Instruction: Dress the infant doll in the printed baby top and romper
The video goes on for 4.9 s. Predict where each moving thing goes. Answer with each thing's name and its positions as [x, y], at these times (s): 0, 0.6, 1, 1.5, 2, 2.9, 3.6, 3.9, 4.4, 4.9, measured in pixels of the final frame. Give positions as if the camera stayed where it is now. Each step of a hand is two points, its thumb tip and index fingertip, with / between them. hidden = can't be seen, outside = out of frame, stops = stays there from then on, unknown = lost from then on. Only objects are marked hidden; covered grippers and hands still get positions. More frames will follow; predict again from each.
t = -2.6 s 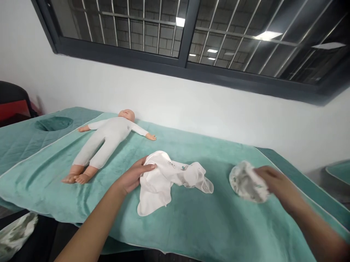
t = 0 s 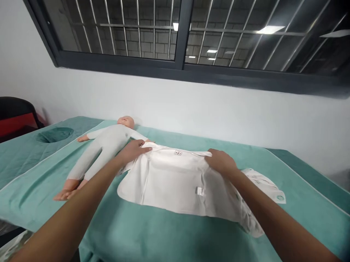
printed long-sleeved baby top: [178, 180] [172, 173] [172, 167] stops
left hand: [151, 147]/[145, 148] [166, 156]/[166, 152] [167, 155]/[167, 145] [167, 154]/[167, 144] [166, 153]/[164, 143] [196, 179]/[195, 168] [199, 182]/[200, 184] [197, 176]/[199, 177] [195, 160]/[199, 152] [195, 161]/[197, 157]
right hand: [210, 157]/[208, 157] [177, 158]/[181, 152] [180, 156]/[184, 143] [181, 155]/[185, 144] [182, 155]/[187, 142] [209, 167]/[209, 166] [220, 153]/[223, 150] [221, 154]/[221, 154] [221, 155]/[221, 156] [204, 160]/[201, 155]

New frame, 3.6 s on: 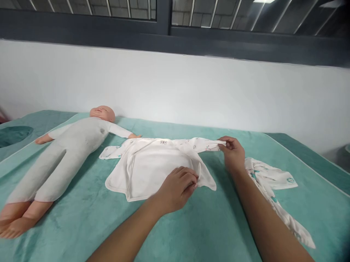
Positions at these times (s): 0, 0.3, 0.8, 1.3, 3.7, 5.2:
infant doll with white cloth body: [75, 142] [75, 142] [75, 142] [75, 142] [81, 110] [169, 162]
printed long-sleeved baby top: [161, 167] [162, 167] [164, 166] [164, 166] [164, 166] [144, 182]
left hand: [195, 186]/[196, 188] [192, 178]/[195, 179] [190, 156]/[195, 145] [189, 156]/[191, 150] [45, 108]/[76, 109] [146, 159]/[150, 159]
right hand: [220, 144]/[222, 140] [220, 145]/[220, 145] [220, 146]/[220, 146] [200, 153]/[197, 147] [95, 67]/[109, 83] [134, 149]/[140, 147]

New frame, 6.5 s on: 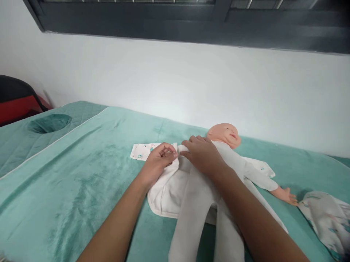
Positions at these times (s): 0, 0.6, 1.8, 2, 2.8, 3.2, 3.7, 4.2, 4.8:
infant doll with white cloth body: [213, 186] [215, 187] [202, 178] [200, 177] [199, 176] [198, 179] [197, 180] [199, 183] [199, 183]
printed long-sleeved baby top: [172, 186] [175, 188] [173, 183] [178, 173] [191, 167] [196, 182] stops
left hand: [177, 152]/[173, 153] [183, 159]/[181, 154] [182, 153]/[180, 145] [187, 141]/[185, 132] [170, 135]/[172, 132] [203, 161]/[204, 145] [207, 168]/[216, 157] [205, 166]/[210, 163] [203, 166]/[209, 163]
right hand: [183, 151]/[185, 151] [193, 147]/[189, 146] unknown

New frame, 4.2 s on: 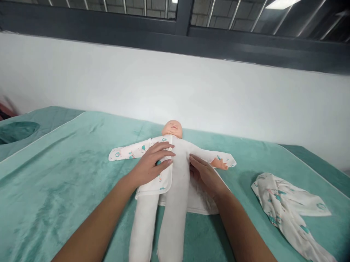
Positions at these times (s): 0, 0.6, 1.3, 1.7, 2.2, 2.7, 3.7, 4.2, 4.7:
right hand: [191, 157]/[185, 156] [189, 162]/[189, 160] [187, 163]/[188, 167] [184, 176]/[184, 172] [187, 165]/[188, 168] [182, 168]/[184, 172] [187, 165]/[193, 178] [189, 162]/[194, 173] [188, 161]/[189, 170]

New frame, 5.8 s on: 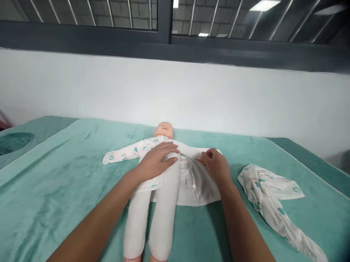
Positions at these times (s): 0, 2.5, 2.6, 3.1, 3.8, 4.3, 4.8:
printed long-sleeved baby top: [180, 175] [165, 157] [163, 157] [155, 161] stops
printed baby romper pants: [267, 194] [267, 194] [267, 194] [267, 194] [267, 194] [244, 186] [118, 222]
right hand: [204, 152]/[205, 156] [186, 179]/[177, 150] [185, 185]/[172, 159] [161, 187]/[164, 176] [190, 202]/[189, 192] [232, 198]/[233, 186] [100, 222]/[114, 228]

